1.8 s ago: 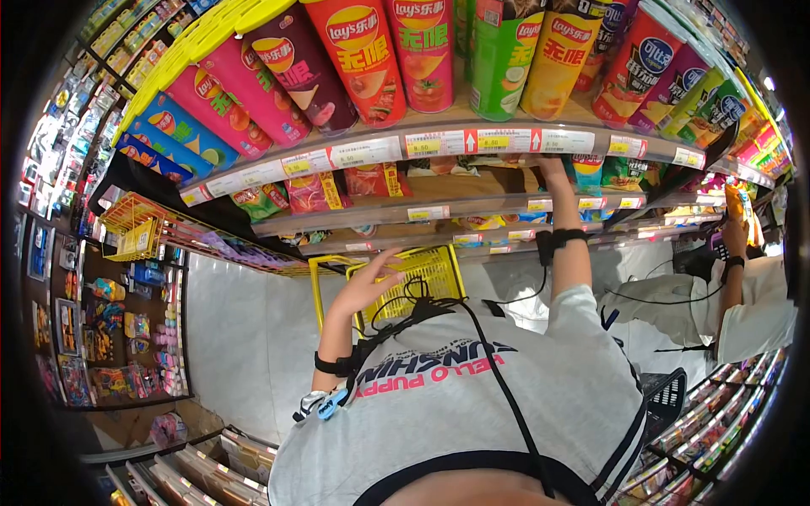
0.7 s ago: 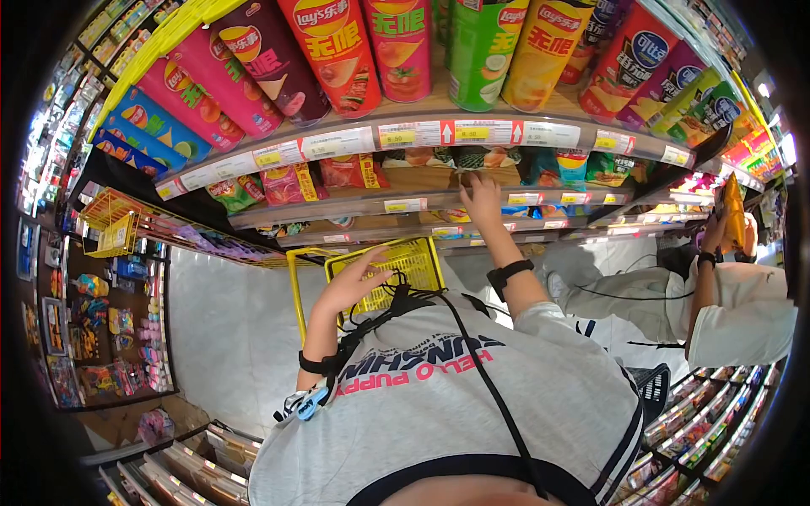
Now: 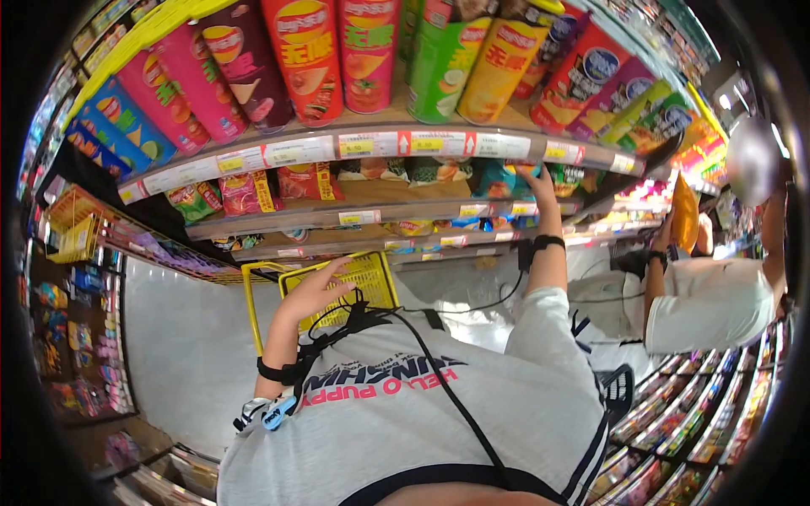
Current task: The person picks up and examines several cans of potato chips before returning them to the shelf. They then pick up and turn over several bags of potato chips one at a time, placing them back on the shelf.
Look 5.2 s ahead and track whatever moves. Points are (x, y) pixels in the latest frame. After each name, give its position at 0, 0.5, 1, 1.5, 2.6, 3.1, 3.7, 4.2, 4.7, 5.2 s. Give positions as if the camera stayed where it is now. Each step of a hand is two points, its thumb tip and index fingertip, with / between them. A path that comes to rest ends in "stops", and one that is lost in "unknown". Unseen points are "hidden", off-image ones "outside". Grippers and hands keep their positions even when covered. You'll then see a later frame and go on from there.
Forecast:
teal Lay's chip bag: (516, 178) (501, 213) (420, 250) (431, 267) (577, 280) (529, 229) (508, 175) stops
red Lay's chip bag: (309, 182) (309, 182) (309, 182) (309, 182) (309, 182) (309, 182) (309, 182) (309, 182) (305, 179) (313, 217)
left hand: (352, 287)/(352, 257) (346, 295)/(343, 265) (386, 317)/(380, 241) (366, 337)/(371, 261) (350, 325)/(383, 274) (347, 289)/(356, 257) (327, 279)/(332, 254) (330, 269)/(337, 253) (267, 305)/(268, 286) (257, 285)/(257, 270)
right hand: (519, 169)/(530, 158) (503, 221)/(515, 214) (420, 281)/(450, 257) (417, 312)/(441, 280) (541, 285)/(526, 257) (529, 255)/(532, 244) (519, 182)/(524, 171) (463, 193)/(463, 179) (303, 180)/(325, 155) (324, 242)/(333, 221)

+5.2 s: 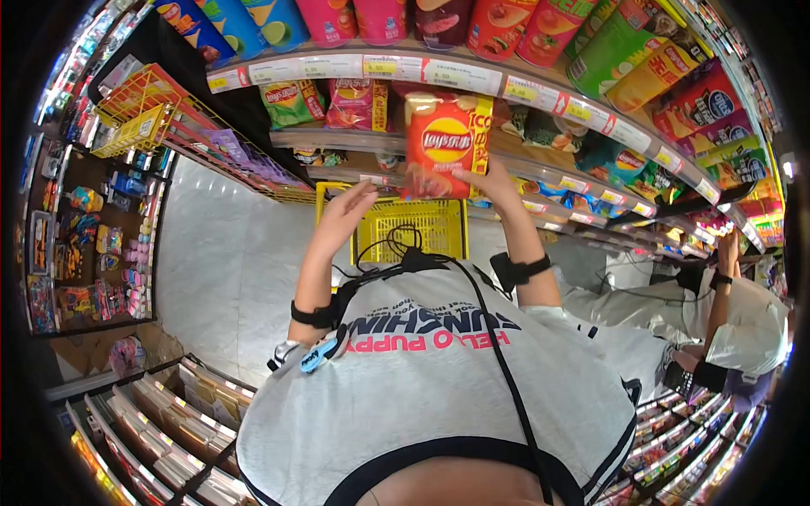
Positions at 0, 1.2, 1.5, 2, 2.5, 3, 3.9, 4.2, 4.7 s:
red Lay's chip bag: (447, 145) (484, 166) (333, 132) (477, 147) (446, 166) (428, 109) (436, 109) stops
left hand: (375, 200)/(373, 185) (443, 220)/(434, 163) (354, 131)/(415, 110) (408, 195)/(420, 138) (429, 203)/(424, 167) (388, 193)/(385, 172) (352, 118)/(321, 93) (359, 120)/(326, 90) (345, 108)/(322, 93)
right hand: (456, 173)/(462, 155) (536, 232)/(541, 196) (525, 227)/(523, 198) (524, 228)/(522, 199) (467, 205)/(468, 184) (443, 114)/(454, 107) (513, 209)/(519, 197) (530, 239)/(535, 231) (493, 228)/(497, 217)

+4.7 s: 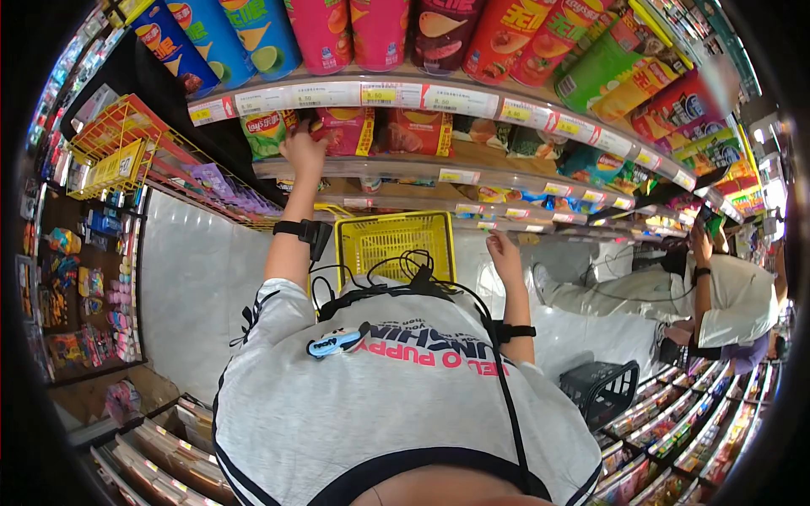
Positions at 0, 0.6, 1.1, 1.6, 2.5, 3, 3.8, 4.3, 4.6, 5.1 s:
pink Lay's chip bag: (344, 132) (348, 161) (502, 214) (612, 250) (621, 269) (614, 266) (596, 252) (592, 249) (597, 255) (615, 275)
left hand: (332, 135)/(308, 121) (328, 191)/(316, 170) (479, 242)/(463, 221) (597, 284)/(591, 258) (624, 302)/(606, 259) (609, 296)/(595, 255) (591, 277)/(575, 248) (588, 247)/(571, 205) (599, 257)/(582, 217) (618, 283)/(609, 248)
right hand: (488, 242)/(491, 231) (542, 263)/(559, 249) (590, 254)/(593, 233) (608, 279)/(603, 253) (625, 286)/(621, 265) (622, 282)/(618, 259) (607, 268)/(601, 250) (596, 269)/(592, 248) (600, 275)/(596, 252) (613, 294)/(610, 269)

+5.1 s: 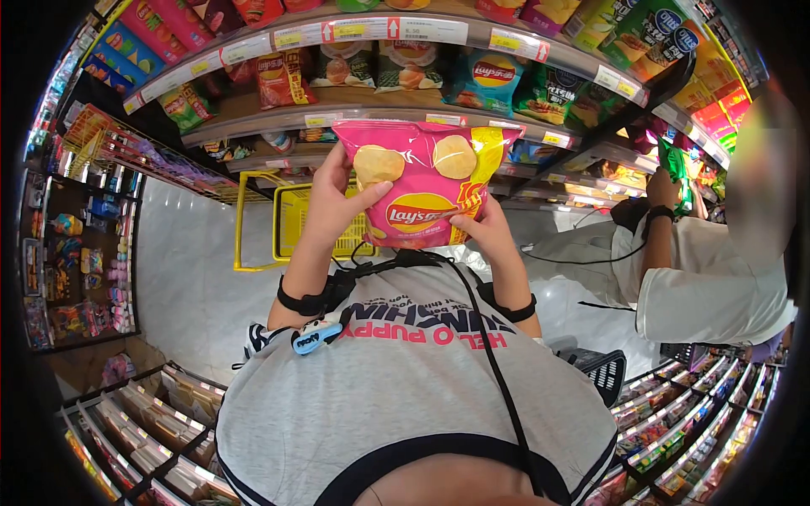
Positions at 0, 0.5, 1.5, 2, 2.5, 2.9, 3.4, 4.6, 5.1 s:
pink Lay's chip bag: (424, 182) (440, 199) (419, 202) (406, 196) (410, 198) (419, 202) (442, 159) (245, 142) (223, 107)
left hand: (387, 181)/(371, 135) (391, 187)/(375, 146) (355, 184)/(357, 161) (343, 183)/(343, 170) (346, 189)/(346, 184) (351, 192)/(351, 191) (363, 153)/(348, 111) (239, 188)/(234, 177) (211, 125)/(211, 122)
right hand: (449, 219)/(452, 187) (464, 231)/(470, 193) (452, 234)/(454, 195) (440, 227)/(443, 188) (447, 233)/(448, 191) (455, 236)/(456, 189) (473, 195)/(478, 165) (410, 35)/(423, 1) (387, 25)/(392, 6)

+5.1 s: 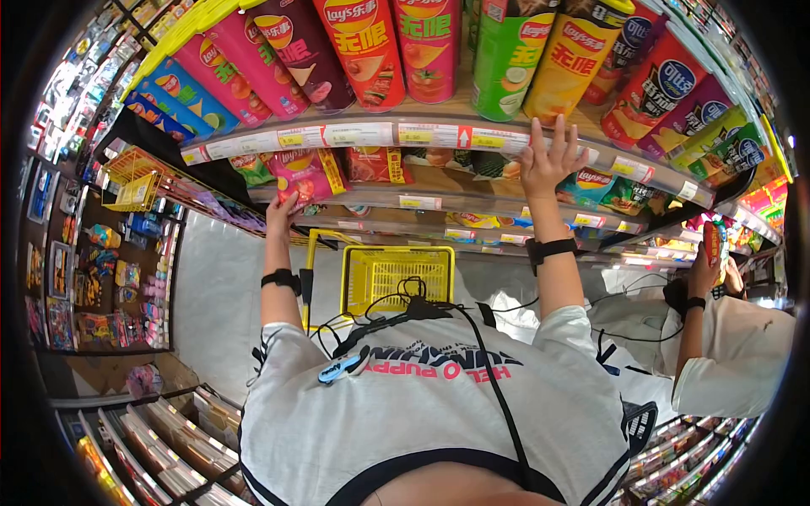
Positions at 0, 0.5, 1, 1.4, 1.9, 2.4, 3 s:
red Lay's chip bag: (377, 164) (377, 164) (377, 164) (380, 165) (423, 187) (486, 301) (563, 341)
pink Lay's chip bag: (308, 176) (322, 166) stops
left hand: (294, 194)/(292, 189) (303, 163)/(301, 154) (355, 179)/(327, 154) (407, 164)/(359, 135) (431, 201)/(389, 157) (460, 358)/(460, 313) (539, 393)/(551, 339)
right hand: (529, 145)/(533, 119) (530, 146)/(535, 119) (530, 145)/(534, 118) (525, 151)/(530, 127) (527, 157)/(529, 133) (538, 184)/(541, 153) (609, 414)/(655, 358)

